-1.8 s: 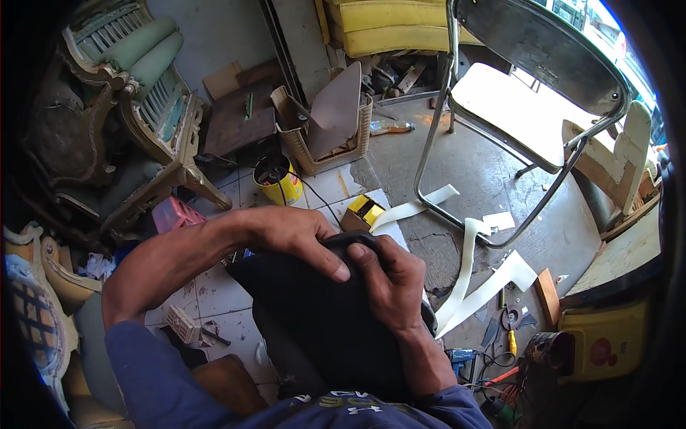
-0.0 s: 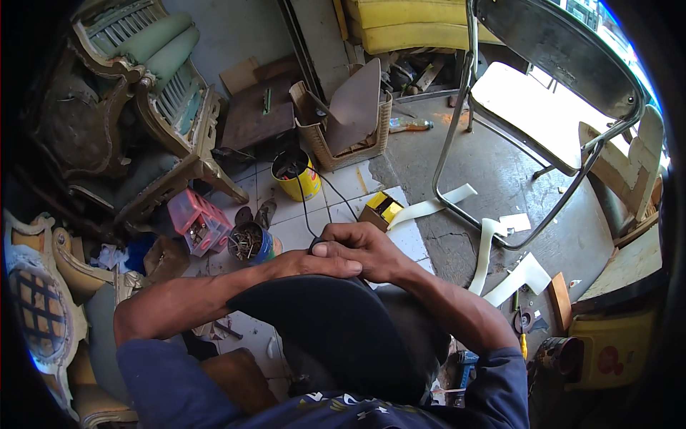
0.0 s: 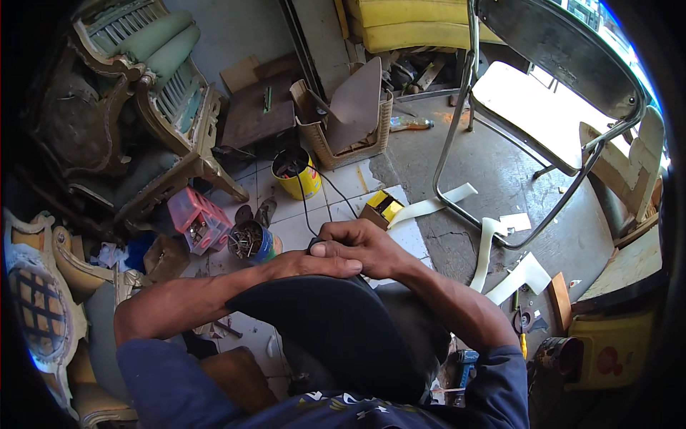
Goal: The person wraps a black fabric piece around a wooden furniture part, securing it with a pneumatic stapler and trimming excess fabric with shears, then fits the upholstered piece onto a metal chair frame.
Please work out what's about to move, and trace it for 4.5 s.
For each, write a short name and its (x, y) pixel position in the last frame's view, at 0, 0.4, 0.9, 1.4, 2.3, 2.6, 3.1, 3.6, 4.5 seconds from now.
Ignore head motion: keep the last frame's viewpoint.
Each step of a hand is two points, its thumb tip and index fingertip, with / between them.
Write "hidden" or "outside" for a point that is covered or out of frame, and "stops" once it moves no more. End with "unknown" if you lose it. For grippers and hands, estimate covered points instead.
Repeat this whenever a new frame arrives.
wooden panel covered in black fabric: (338, 322) (332, 323) (322, 318) (314, 320) (363, 293) (370, 249) (367, 242) (373, 236) (370, 234)
blue pneumatic stapler: (463, 367) (463, 367) (463, 367) (463, 367) (463, 367) (463, 367) (479, 357) (432, 373) (428, 364)
left hand: (353, 260)/(357, 280) (335, 272)/(347, 279) (324, 264)/(326, 278) (317, 265)/(318, 280) (368, 261)/(365, 276) (419, 321)/(411, 325) (414, 310)/(399, 325) (408, 302)/(396, 319) (403, 300)/(394, 320)
right hand: (316, 248)/(327, 262) (317, 240)/(326, 237) (276, 384)/(248, 358) (320, 330)/(352, 292) (372, 278)/(370, 257) (462, 338)/(465, 331) (468, 365)/(477, 363) (430, 389)/(442, 356) (429, 375)/(439, 350)

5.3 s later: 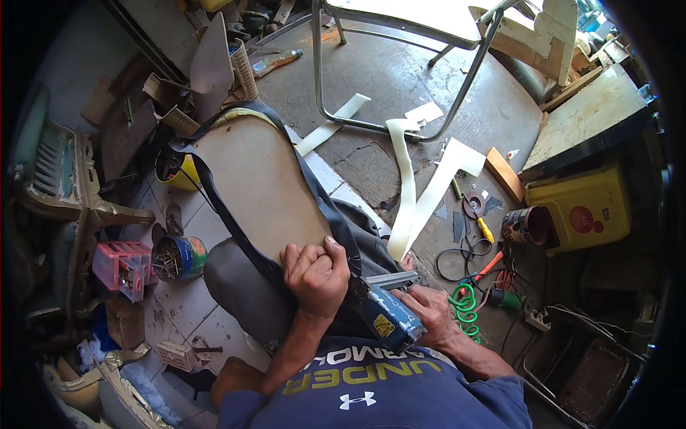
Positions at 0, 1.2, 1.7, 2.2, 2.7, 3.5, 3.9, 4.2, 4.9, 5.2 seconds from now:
wooden panel covered in black fabric: (268, 198) (253, 209) (252, 208) (274, 215) (288, 192) (294, 206) (301, 273) (298, 300) (311, 312) (310, 306)
blue pneumatic stapler: (390, 312) (402, 303) (388, 315) (430, 287) (415, 275) (449, 247) (417, 302) stops
left hand: (328, 240)/(330, 268) (344, 284)/(343, 279) (346, 279)/(339, 276) (339, 242)/(319, 241) (347, 267)/(339, 270) (290, 311)/(285, 310) (224, 325)/(230, 322) (214, 324)/(217, 312) (312, 267)/(309, 263) (300, 268)/(303, 268)
right hand: (395, 319)/(392, 295) (399, 318)/(401, 288) (395, 324)/(393, 299) (424, 298)/(429, 268) (428, 284)/(409, 248) (450, 258)/(455, 246) (426, 173)/(400, 159) (377, 220)/(325, 220) (349, 260)/(345, 242) (342, 255)/(339, 245)

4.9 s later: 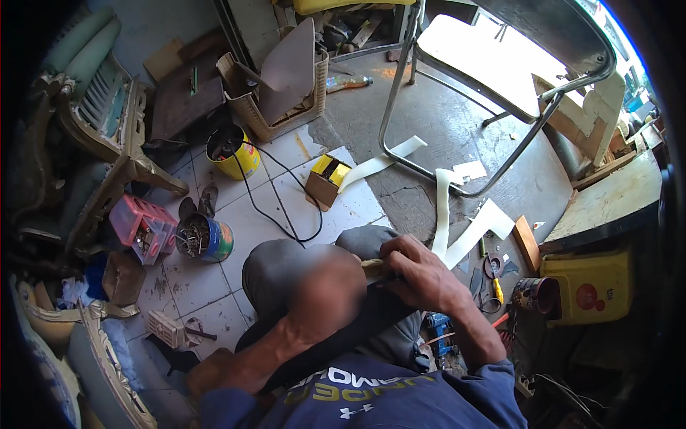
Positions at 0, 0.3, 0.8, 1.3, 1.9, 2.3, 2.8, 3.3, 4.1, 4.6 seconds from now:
wooden panel covered in black fabric: (343, 327) (345, 321) (343, 320) (339, 327) (352, 329) (351, 327) (354, 325) (353, 326) (349, 341) (359, 333)
left hand: (356, 287)/(356, 282) (344, 284)/(349, 285) (341, 269)/(347, 260) (347, 275)/(340, 278) (377, 298)/(376, 283) (369, 297)/(364, 280) (370, 290)/(359, 278) (372, 288)/(360, 281) (368, 289)/(364, 318) (409, 288)/(380, 290)
right hand: (389, 289)/(392, 271) (384, 282)/(386, 273) (374, 267)/(379, 256) (356, 271)/(371, 264) (369, 273)/(375, 274) (375, 288)/(375, 275) (374, 286)/(377, 273) (375, 285)/(378, 275) (370, 286)/(374, 299) (384, 265)/(387, 282)

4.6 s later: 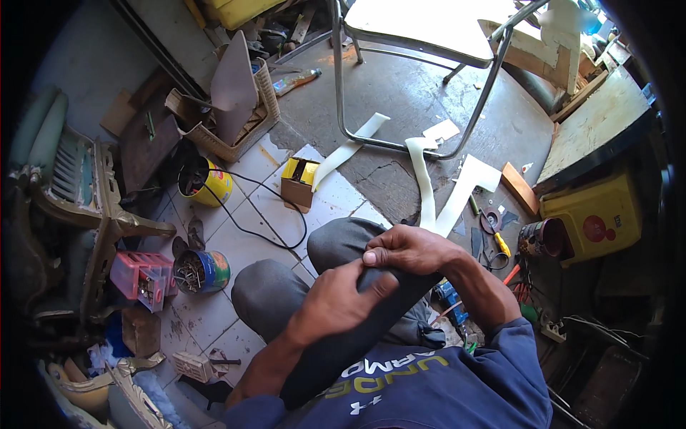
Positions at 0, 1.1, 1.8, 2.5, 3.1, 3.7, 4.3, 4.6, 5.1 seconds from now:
wooden panel covered in black fabric: (356, 327) (335, 286) (330, 274) (334, 279) (330, 282) (343, 289) (337, 292) (336, 291) (344, 276)
blue pneumatic stapler: (450, 302) (450, 302) (448, 289) (446, 279) (441, 270) (467, 247) (439, 259) (452, 249) (461, 266)
left hand: (392, 272)/(368, 278) (378, 212)/(371, 237) (376, 255)/(371, 253) (378, 264)/(376, 264) (381, 268)/(376, 263) (383, 251)/(379, 244) (374, 252)/(369, 252) (371, 250)/(365, 243) (381, 279)/(385, 271)
right hand: (361, 255)/(373, 269) (383, 238)/(391, 211) (449, 308)/(462, 287) (455, 288)/(445, 256) (453, 276)/(440, 248) (471, 268)/(462, 232) (457, 265)/(439, 235) (461, 270)/(453, 236) (462, 291)/(463, 270)

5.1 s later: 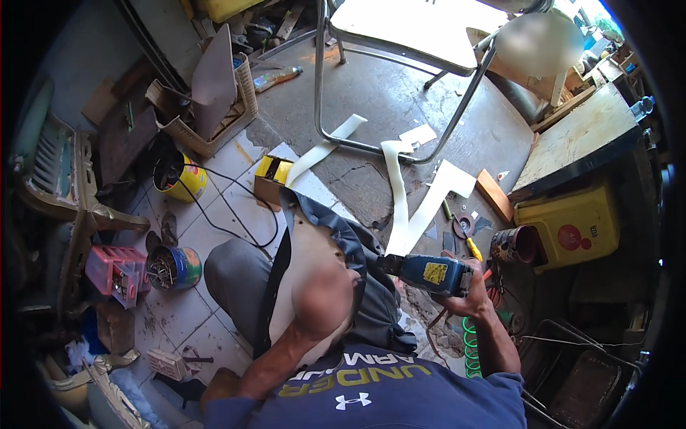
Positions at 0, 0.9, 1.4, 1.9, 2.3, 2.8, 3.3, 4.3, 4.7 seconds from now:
wooden panel covered in black fabric: (313, 279) (300, 280) (306, 281) (302, 279) (305, 280) (296, 249) (296, 250) (298, 264) (283, 267)
blue pneumatic stapler: (431, 272) (398, 288) (407, 306) (387, 317) (387, 329) (408, 310) (395, 287) (431, 314) (426, 304)
left hand: (349, 283)/(354, 275) (327, 268)/(326, 262) (347, 309)/(342, 305) (341, 305)/(337, 302) (329, 308)/(326, 303) (343, 288)/(335, 284) (340, 277)/(337, 275) (322, 238)/(338, 207) (377, 274)/(379, 256)
right hand: (431, 296)/(432, 277) (404, 302)/(400, 274) (407, 325)/(409, 297) (395, 329)/(392, 301) (396, 337)/(396, 314) (399, 331)/(408, 302) (400, 299)/(394, 270) (412, 270)/(414, 262) (411, 271)/(416, 263)

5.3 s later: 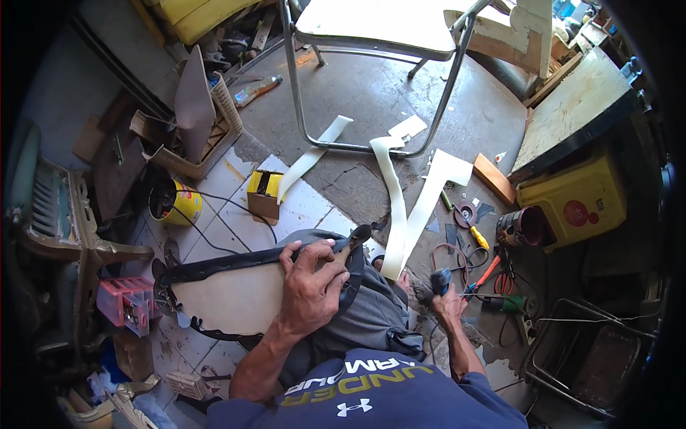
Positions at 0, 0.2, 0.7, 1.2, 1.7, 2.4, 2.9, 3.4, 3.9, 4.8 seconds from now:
wooden panel covered in black fabric: (257, 292) (256, 292) (255, 294) (254, 294) (257, 298) (247, 299) (242, 295) (243, 292) (240, 302) (231, 297)
blue pneumatic stapler: (442, 283) (439, 266) (400, 293) (431, 257) (440, 273) (433, 269) (440, 255) (398, 305) (403, 297) (386, 293)
left hand: (346, 275)/(346, 271) (342, 276)/(341, 273) (344, 276)/(343, 273) (338, 284)/(338, 277) (359, 306)/(351, 276) (342, 300)/(349, 291) (330, 301)/(332, 297) (335, 301)/(334, 297) (322, 300)/(326, 284) (319, 304)/(315, 299)
right hand: (438, 296)/(452, 287) (436, 284)/(442, 283) (408, 310)/(402, 281) (424, 274)/(425, 258) (384, 275)/(384, 254) (427, 287)/(437, 267) (436, 271)/(438, 268) (411, 316)/(394, 289) (413, 314)/(397, 286) (392, 317)/(386, 292)

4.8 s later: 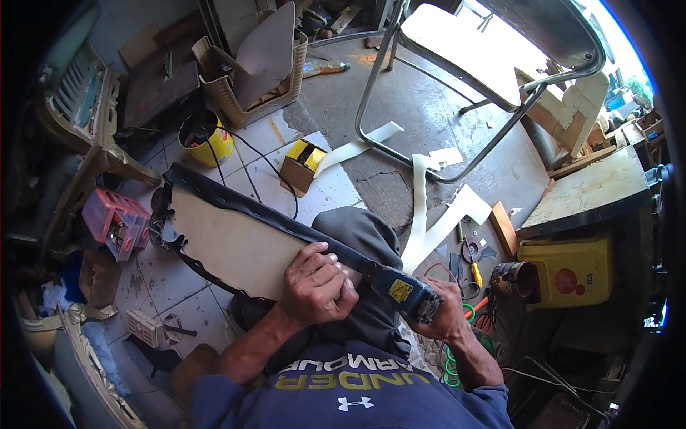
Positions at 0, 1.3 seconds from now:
wooden panel covered in black fabric: (255, 247) (332, 274)
blue pneumatic stapler: (403, 291) (406, 265)
left hand: (348, 281)/(344, 275) (339, 268)/(337, 222)
right hand: (405, 314)/(408, 288) (398, 291)/(403, 274)

